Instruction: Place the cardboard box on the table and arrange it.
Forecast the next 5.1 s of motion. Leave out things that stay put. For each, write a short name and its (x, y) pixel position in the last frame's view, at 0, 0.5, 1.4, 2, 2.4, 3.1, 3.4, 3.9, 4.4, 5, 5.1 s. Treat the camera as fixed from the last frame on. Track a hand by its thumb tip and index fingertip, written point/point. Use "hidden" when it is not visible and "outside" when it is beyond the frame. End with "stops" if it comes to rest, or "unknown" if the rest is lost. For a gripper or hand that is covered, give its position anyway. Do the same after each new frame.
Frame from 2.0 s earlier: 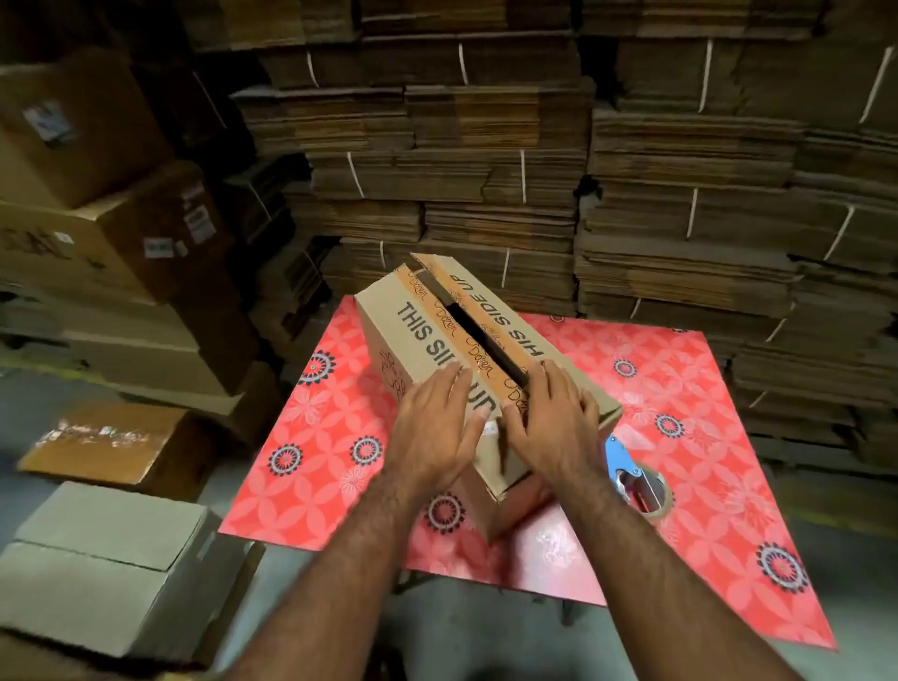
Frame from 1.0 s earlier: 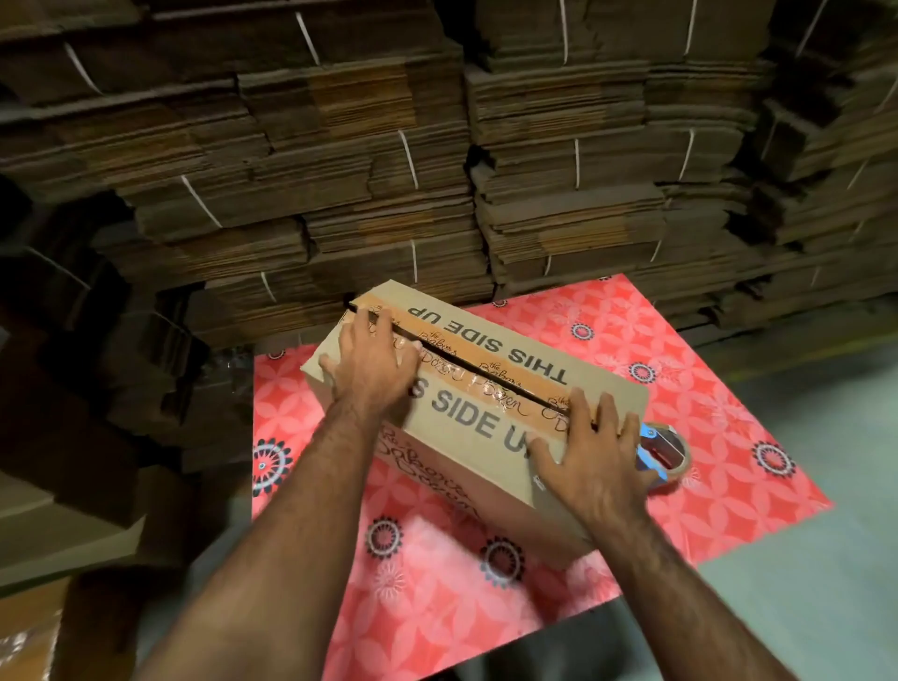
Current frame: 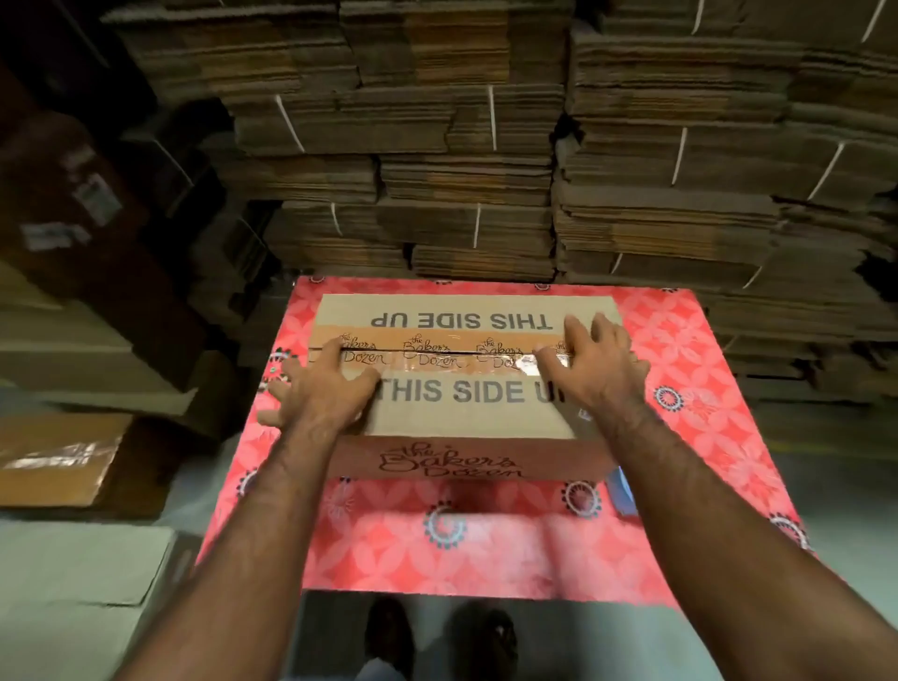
printed cardboard box: (463, 382) (468, 389) (471, 383) (481, 395) stops
blue tape dispenser: (622, 494) (622, 494) (622, 494) (622, 494) (622, 494) (677, 454) (783, 401) (545, 355) (380, 342) (416, 323) (417, 322)
left hand: (373, 370)/(338, 341) (382, 376)/(358, 334) (377, 368)/(354, 338) (426, 383)/(403, 335) (608, 485)/(600, 475) (641, 499)/(633, 501) (685, 443)/(678, 455) (439, 324)/(482, 355) (339, 317)/(354, 326) (378, 287)/(389, 307) (386, 290)/(394, 303)
right hand: (542, 347)/(569, 322) (420, 378)/(432, 331) (582, 364)/(600, 336) (591, 386)/(614, 349) (660, 460)/(664, 449) (668, 479)/(673, 468) (795, 420)/(780, 415) (550, 401)/(578, 360) (380, 379)/(418, 337) (420, 351)/(457, 313) (421, 351)/(447, 297)

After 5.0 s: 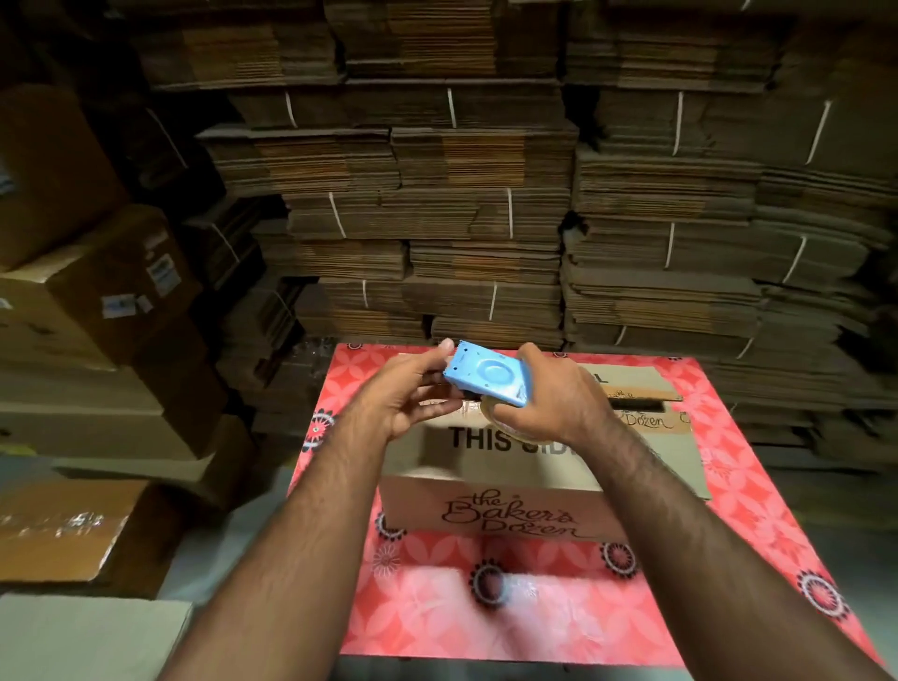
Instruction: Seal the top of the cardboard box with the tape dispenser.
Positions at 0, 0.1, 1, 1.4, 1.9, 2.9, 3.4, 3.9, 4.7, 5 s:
blue tape dispenser: (491, 378) (491, 377) (531, 374) (538, 362) (524, 340) (446, 385) (440, 390) (437, 389) (441, 392) (446, 393)
left hand: (455, 348)/(461, 365) (462, 350)/(464, 362) (492, 350)/(497, 362) (503, 339)/(499, 351) (451, 332)/(453, 339) (373, 392)/(380, 403) (382, 405)/(383, 415) (392, 412)/(391, 377) (402, 421)/(392, 386) (400, 427)/(403, 387)
right hand: (493, 402)/(522, 370) (493, 401)/(514, 357) (536, 402)/(549, 354) (549, 390)/(549, 341) (532, 368)/(527, 321) (442, 401)/(425, 361) (433, 406)/(418, 367) (431, 399)/(415, 360) (441, 402)/(418, 374) (445, 400)/(417, 374)

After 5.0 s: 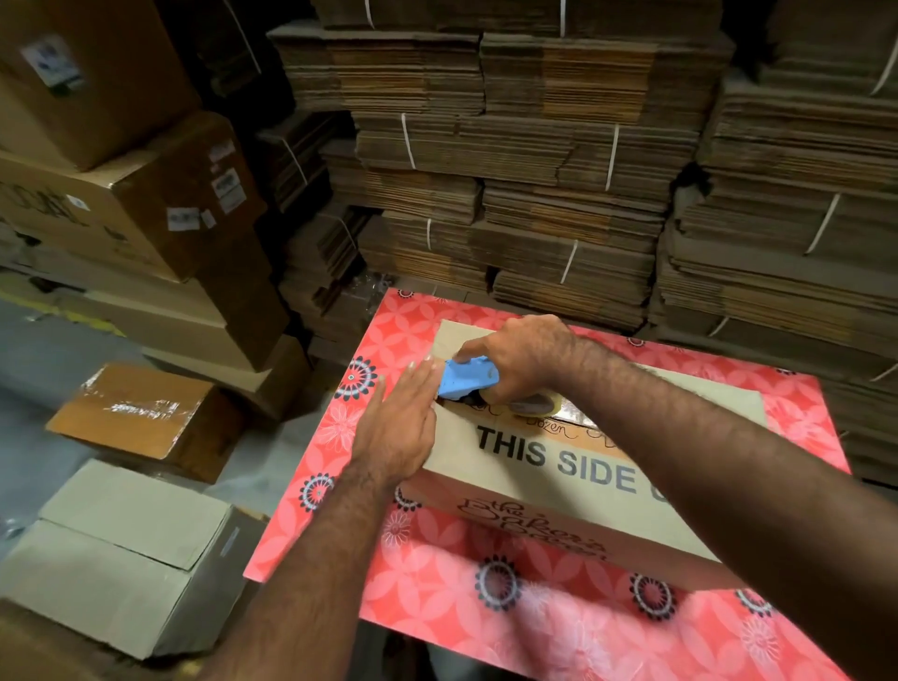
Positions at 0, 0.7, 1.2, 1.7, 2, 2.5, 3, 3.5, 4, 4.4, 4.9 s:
blue tape dispenser: (481, 381) (578, 412) (590, 413) (670, 441) (639, 429) (646, 429) (739, 455) (730, 450) (851, 488) (848, 490) (882, 506)
left hand: (423, 408)/(436, 361) (432, 408)/(438, 368) (517, 432)/(515, 385) (513, 428)/(514, 382) (503, 414)/(497, 368) (578, 454)/(570, 404) (584, 456)/(574, 403) (667, 481)/(643, 420) (702, 520)/(644, 420) (769, 541)/(723, 440) (786, 565)/(728, 443)
right hand: (479, 390)/(453, 351) (560, 422)/(534, 374) (573, 421)/(541, 374) (651, 442)/(614, 396) (624, 434)/(587, 390) (625, 436)/(593, 387) (720, 456)/(668, 406) (710, 453)/(660, 407) (820, 487)/(767, 431) (817, 487)/(766, 432) (847, 516)/(811, 450)

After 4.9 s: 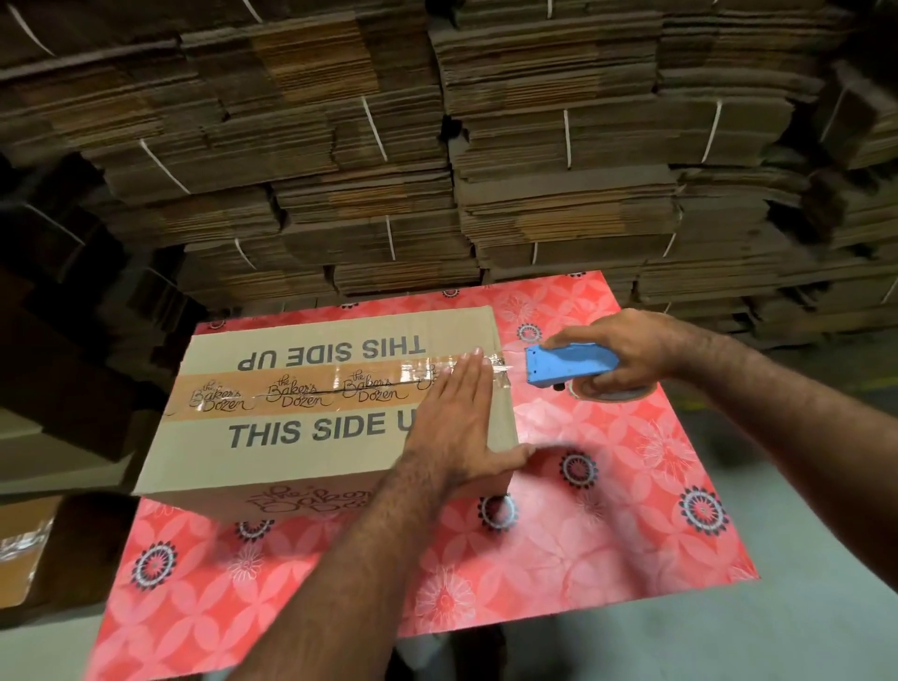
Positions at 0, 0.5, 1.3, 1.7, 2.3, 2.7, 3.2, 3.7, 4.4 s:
blue tape dispenser: (578, 366) (559, 377) (558, 407) (559, 431) (552, 462) stops
left hand: (532, 446)/(483, 359) (534, 442)/(497, 359) (532, 441)/(507, 362) (528, 450)/(506, 379) (467, 417)/(469, 360) (435, 425)/(435, 367) (392, 428)/(388, 370) (275, 429)/(273, 377) (212, 439)/(207, 397)
right hand: (579, 383)/(545, 339) (558, 390)/(528, 351) (551, 421)/(553, 381) (537, 460)/(544, 405) (524, 385)/(521, 361) (498, 384)/(503, 350) (446, 393)/(460, 360) (393, 402)/(427, 364) (328, 431)/(348, 383)

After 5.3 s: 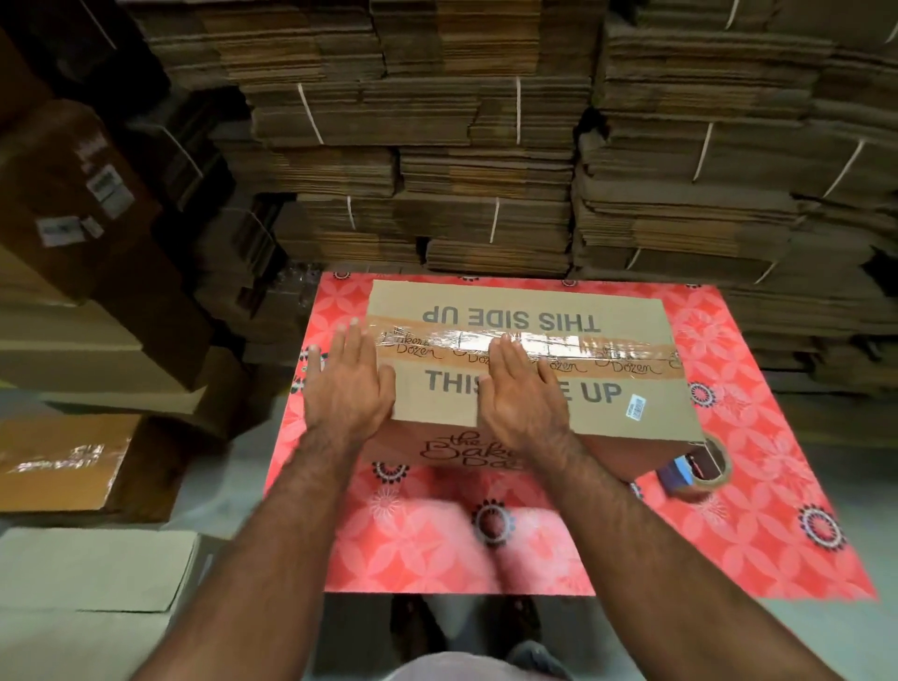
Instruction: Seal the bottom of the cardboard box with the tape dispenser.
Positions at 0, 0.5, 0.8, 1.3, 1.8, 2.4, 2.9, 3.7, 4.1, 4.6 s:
printed cardboard box: (519, 379) (519, 379) (519, 379) (519, 379) (530, 379) (502, 350) (518, 351) (514, 369) stops
blue tape dispenser: (693, 468) (693, 468) (693, 468) (693, 468) (693, 468) (693, 468) (693, 468) (693, 468) (690, 431) (670, 428)
left hand: (378, 363)/(364, 334) (431, 366)/(417, 332) (431, 366)/(418, 332) (440, 362)/(420, 331) (569, 405)/(560, 418) (548, 356)/(514, 351) (501, 351)/(490, 334) (485, 414)/(452, 367) (554, 434)/(531, 408) (605, 437)/(602, 432)
right hand: (484, 375)/(498, 338) (511, 378)/(525, 343) (600, 379)/(615, 347) (657, 382)/(670, 353) (589, 322)/(598, 280) (567, 310)/(583, 309) (581, 389)/(588, 368) (575, 428)/(601, 384) (687, 455)/(706, 435) (681, 451)/(686, 416)

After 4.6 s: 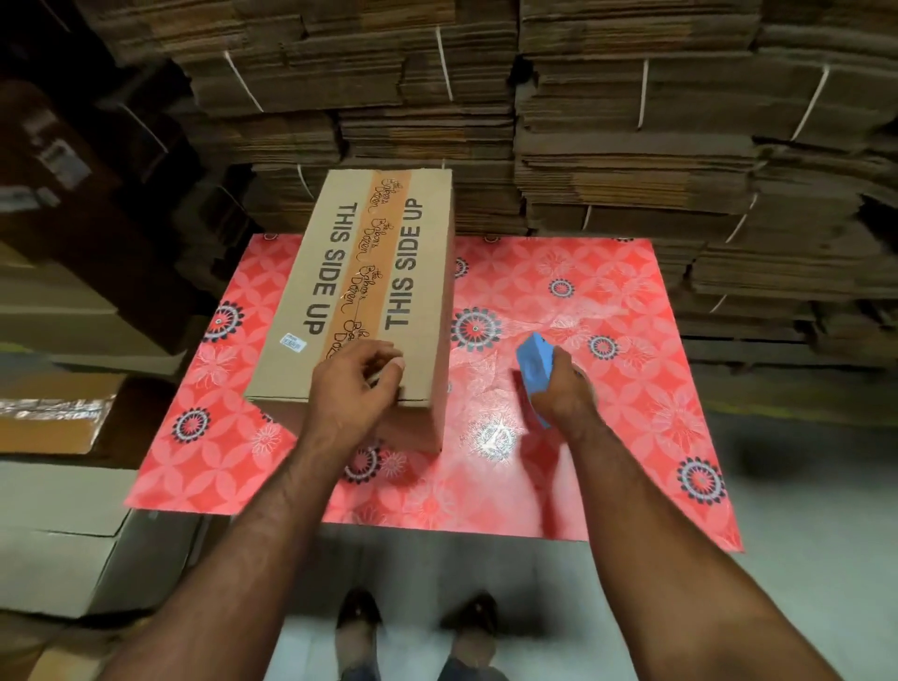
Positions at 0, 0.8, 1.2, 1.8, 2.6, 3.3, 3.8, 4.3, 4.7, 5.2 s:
blue tape dispenser: (540, 374) (319, 273) (259, 287) (318, 383) (295, 387) (286, 392) (286, 393) (342, 391) (362, 394) (346, 380)
left hand: (395, 362)/(398, 358) (284, 256)/(288, 260) (191, 253)/(190, 271) (246, 373)/(239, 381) (229, 382)/(224, 394) (209, 377)/(214, 378) (226, 441)/(256, 379) (249, 454)/(267, 386) (286, 438)/(283, 378) (311, 439)/(307, 358)
right hand: (532, 392)/(548, 359) (322, 310)/(337, 238) (259, 320)/(272, 251) (318, 405)/(301, 329) (295, 409)/(286, 354) (279, 410)/(280, 360) (278, 416)/(266, 347) (336, 406)/(314, 346) (334, 420)/(339, 351) (325, 403)/(322, 338)

